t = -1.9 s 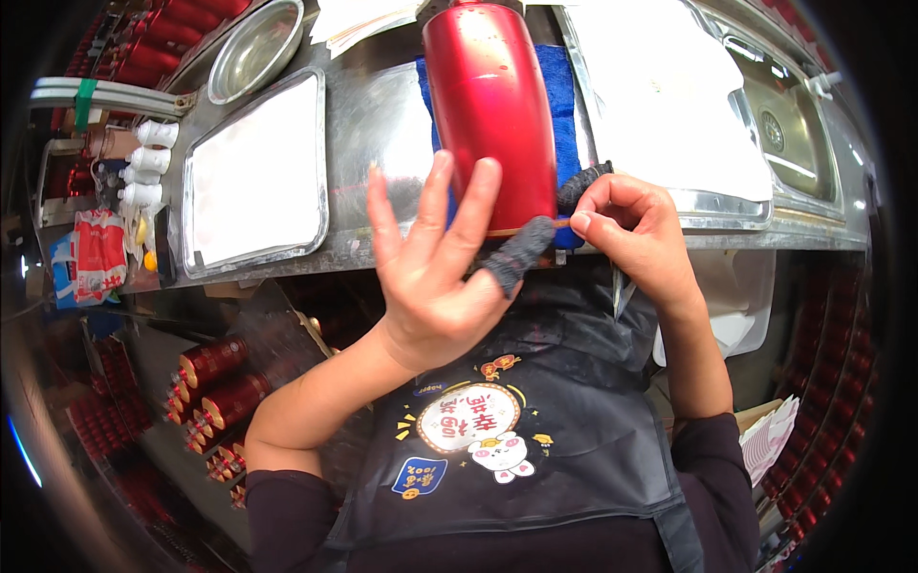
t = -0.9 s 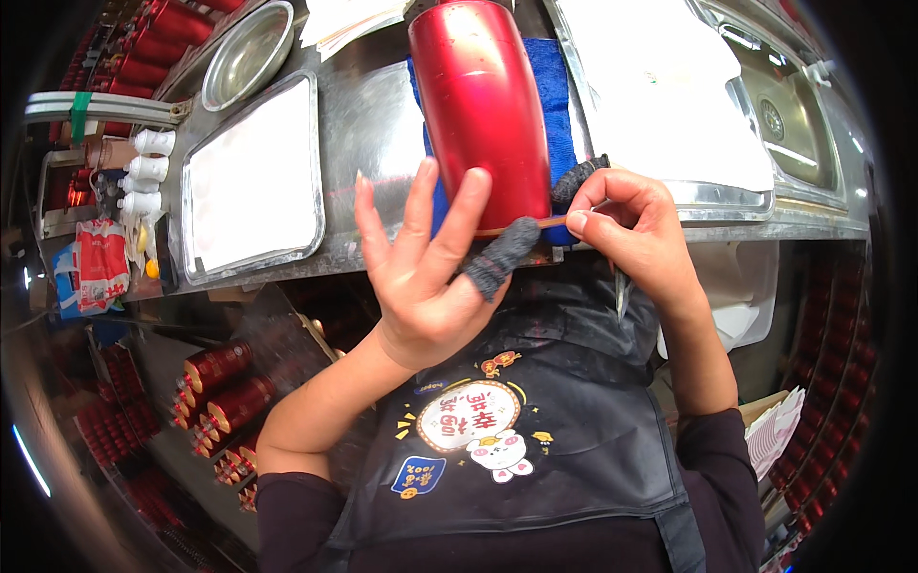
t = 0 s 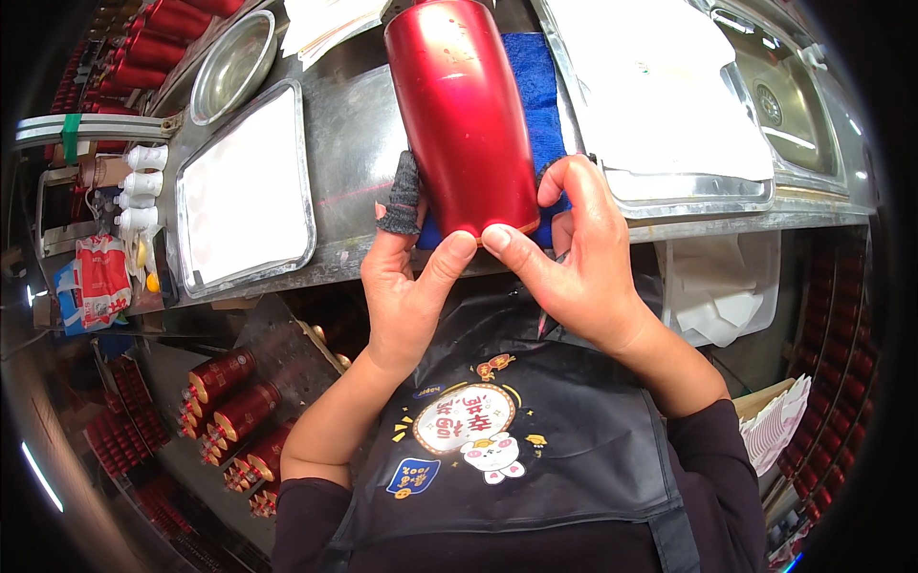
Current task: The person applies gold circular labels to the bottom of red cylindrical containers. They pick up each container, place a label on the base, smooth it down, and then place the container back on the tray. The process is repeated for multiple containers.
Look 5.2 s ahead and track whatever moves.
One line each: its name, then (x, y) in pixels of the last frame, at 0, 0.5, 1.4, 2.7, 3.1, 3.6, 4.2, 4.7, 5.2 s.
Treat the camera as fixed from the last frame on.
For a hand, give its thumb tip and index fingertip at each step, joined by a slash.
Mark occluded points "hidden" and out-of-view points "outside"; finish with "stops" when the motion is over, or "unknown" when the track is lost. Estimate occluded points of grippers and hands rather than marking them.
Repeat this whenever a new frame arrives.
red bottle: (463, 117) (453, 121) (440, 125) (431, 110) (423, 112) (460, 117) (462, 119) (467, 122) (467, 133)
thin gold strip: (480, 238) (481, 242) (481, 242) (485, 222) (476, 229) (481, 237) (482, 240) (490, 250) (496, 264)
dark blue scraper card: (545, 318) (559, 311) (525, 329) (555, 308) hidden hidden hidden (684, 123) (640, 34)
left hand: (469, 237)/(444, 178) (426, 226)/(410, 175) (458, 293)/(424, 238) (490, 261)/(472, 252) (472, 215)/(471, 129) (465, 234)/(421, 160) (472, 224)/(433, 147) (499, 243)/(443, 148) (515, 265)/(457, 160)
right hand: (492, 234)/(546, 200) (531, 219)/(538, 199) (496, 230)/(518, 199) (556, 222)/(542, 188) (520, 274)/(505, 242) (541, 276)/(527, 242) (482, 310)/(468, 290) (654, 60)/(675, 63) outside

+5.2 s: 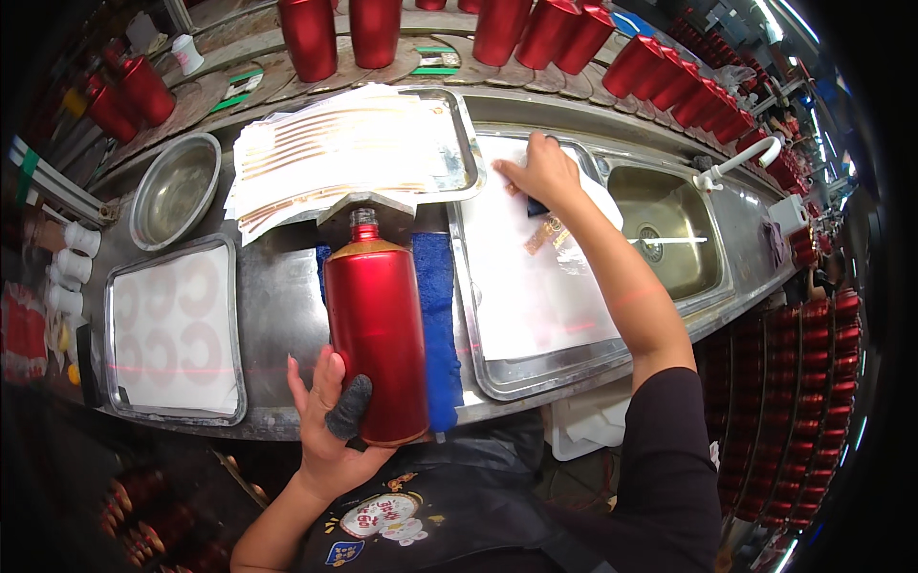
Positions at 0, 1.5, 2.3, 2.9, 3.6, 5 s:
clear decal with gold Chinese lettering: (556, 241) (415, 435) (365, 349) (358, 361) (370, 351) (363, 368)
dark blue scraper card: (536, 206) hidden (476, 416) hidden hidden (496, 410)
left hand: (411, 435)/(367, 365) (326, 448)/(320, 315) (366, 395)/(325, 302) (384, 416)/(363, 329) unknown
right hand: (499, 166)/(534, 150) (466, 344)/(490, 314) (425, 390)/(453, 283) (415, 405)/(401, 308) (409, 402)/(399, 309) (460, 338)/(455, 275)

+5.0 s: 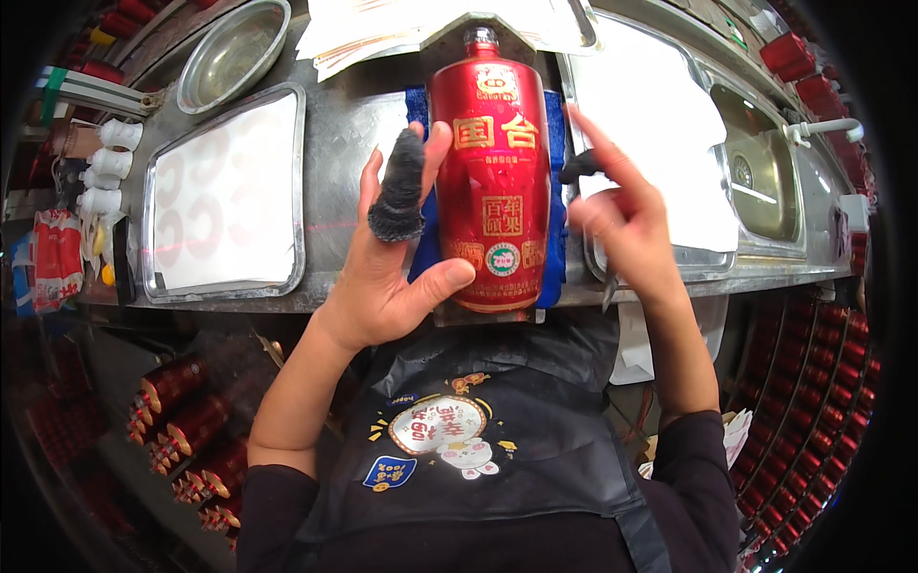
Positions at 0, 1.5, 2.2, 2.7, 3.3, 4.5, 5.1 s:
red bottle: (491, 179) (469, 178) (462, 199) (457, 200) (479, 190) (485, 182) (483, 178)
clear decal with gold Chinese lettering: (499, 183) (471, 178) (475, 185) (477, 183) (491, 177) (459, 179) (532, 186)
dark blue scraper card: (610, 291) (556, 101) (581, 91) (494, 292) (533, 174) (550, 268) (452, 323)
left hand: (473, 275)/(432, 138) (506, 309)/(408, 164) (509, 298)/(420, 166) (412, 277)/(359, 182) (464, 322)/(404, 182) (489, 276)/(437, 176) (502, 278)/(435, 177)
right hand: (585, 194)/(574, 130) (534, 66)/(548, 40) (575, 82)/(597, 63) (506, 304)/(465, 314) (528, 149)/(540, 128) (574, 236)/(586, 241) (469, 330)/(434, 317)

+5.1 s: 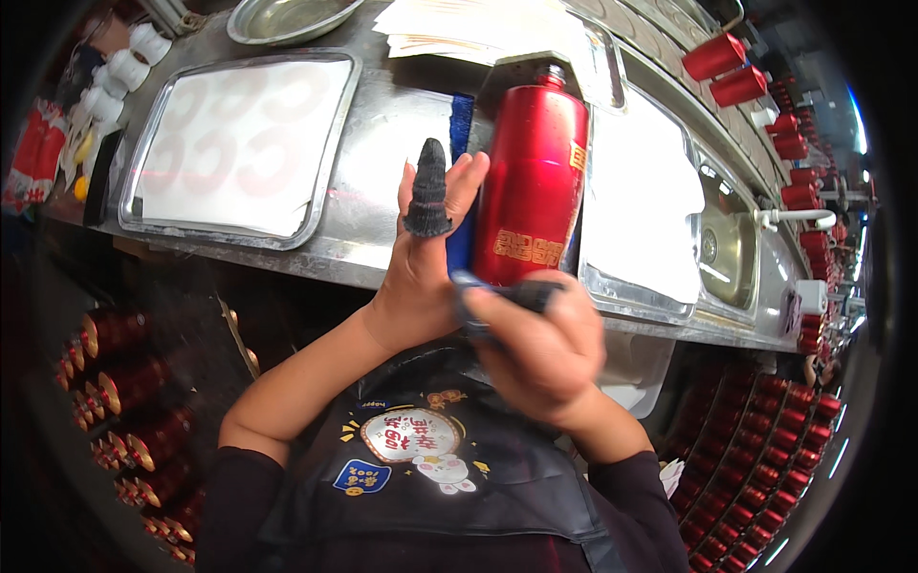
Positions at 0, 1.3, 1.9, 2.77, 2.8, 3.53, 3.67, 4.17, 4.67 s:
red bottle: (532, 183) (506, 191) (516, 188) (542, 235) (535, 251) (171, 476) (174, 467) (179, 463) hidden
clear decal with gold Chinese lettering: (571, 201) (550, 191) (526, 183) (547, 234) (536, 253) hidden hidden hidden hidden
dark blue scraper card: (480, 304) (579, 126) (546, 293) hidden hidden hidden hidden hidden (629, 345)
left hand: (512, 279)/(484, 173) (497, 306)/(490, 200) (479, 179)/(490, 163) (557, 100)/(534, 98) (547, 108)/(523, 107) (155, 480)/(157, 488) (159, 476)/(161, 484) (143, 482)/(146, 488) outside
right hand: (486, 317)/(476, 289) (577, 129)/(591, 111) (547, 294)/(564, 282) (491, 341)/(575, 251) (483, 361)/(566, 267) (345, 356)/(306, 258) (354, 351)/(316, 261) (363, 390)/(341, 304) (626, 282)/(617, 247)

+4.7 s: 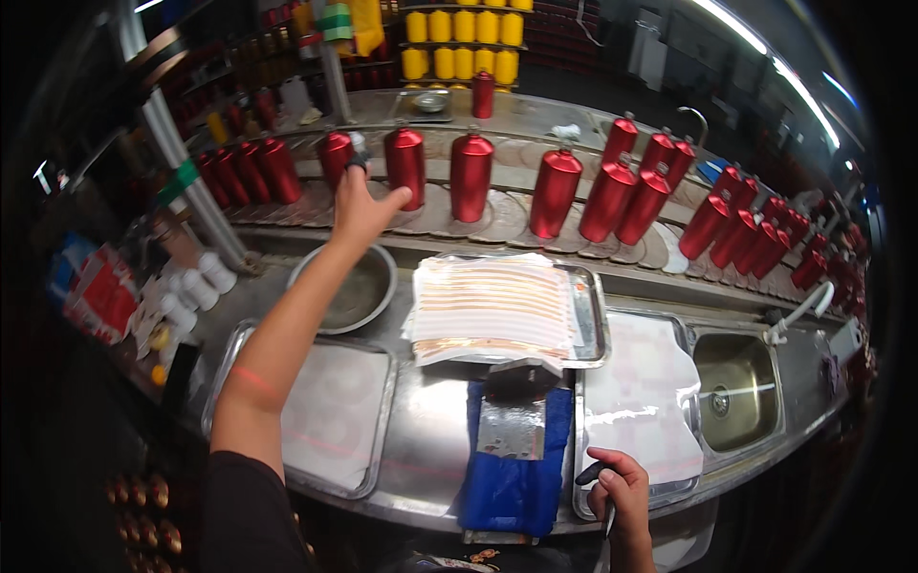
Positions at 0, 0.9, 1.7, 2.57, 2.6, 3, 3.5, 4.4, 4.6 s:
red bottle: (406, 168) (371, 402) (449, 454) (460, 477) (461, 477) (461, 482) (461, 487) (389, 382) (375, 357)
white rectangular paper sheet: (327, 411) (327, 411) (327, 411) (327, 411) (327, 411) (280, 453) (279, 463) (391, 472) (514, 545)
left hand: (403, 193)/(362, 168) (308, 322)/(347, 319) (379, 415)/(404, 402) (428, 542)/(436, 448) (422, 538)/(422, 446) (345, 507)/(335, 485) (322, 497)/(315, 490) (552, 442)/(538, 457) (656, 533)/(650, 533)
right hand: (597, 477)/(589, 453) (483, 529)/(510, 447) (493, 544)/(525, 482) (443, 527)/(475, 465) (442, 529)/(475, 469) (433, 539)/(473, 484) (443, 553)/(482, 491) (422, 474)/(449, 409) (581, 475)/(592, 447)

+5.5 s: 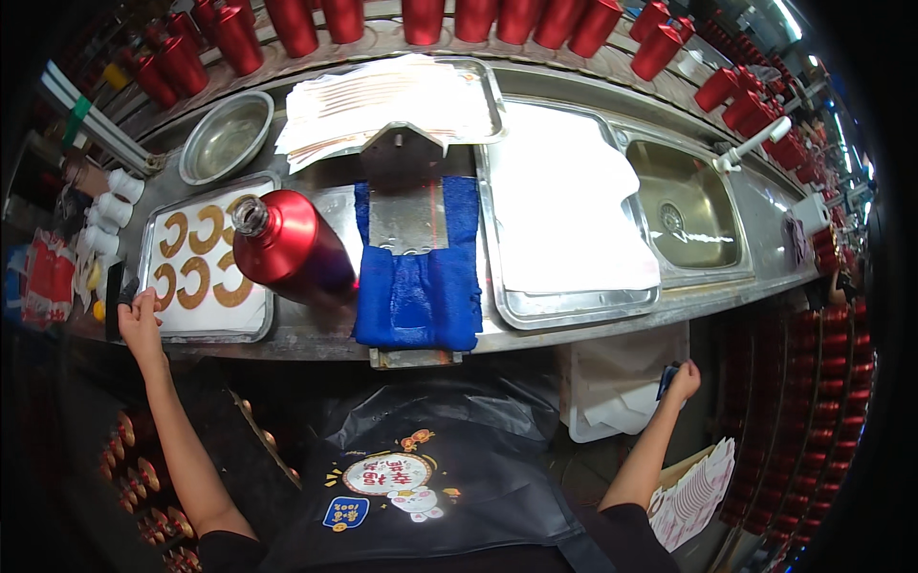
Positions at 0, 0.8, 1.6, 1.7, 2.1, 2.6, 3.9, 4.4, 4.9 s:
dark blue scraper card: (667, 381) (565, 344) (796, 412) (771, 441) (669, 415) (717, 363) hidden hidden (452, 507)
white paper sheet with wavy edges: (567, 201) (579, 211) (747, 351) (711, 415) (634, 412) (615, 423) hidden hidden hidden
gold C-shaped label: (172, 233) (172, 233) (172, 233) (172, 233) (172, 233) (172, 233) (181, 290) (175, 297) (170, 344)
left hand: (148, 290)/(142, 303) (183, 322)/(183, 316) (163, 307)/(169, 298) (164, 296)/(169, 288) (168, 319)/(169, 313) (171, 312)/(154, 312) (187, 302)/(151, 294) (175, 305)/(147, 299) (171, 330)/(152, 334)
right hand: (684, 359)/(691, 358) (547, 289)/(549, 280) (835, 383)/(832, 382) (810, 416)/(809, 417) (684, 400)/(690, 392) (740, 341)/(744, 324) (596, 332)/(594, 306) (587, 346)/(585, 321) (420, 456)/(402, 440)

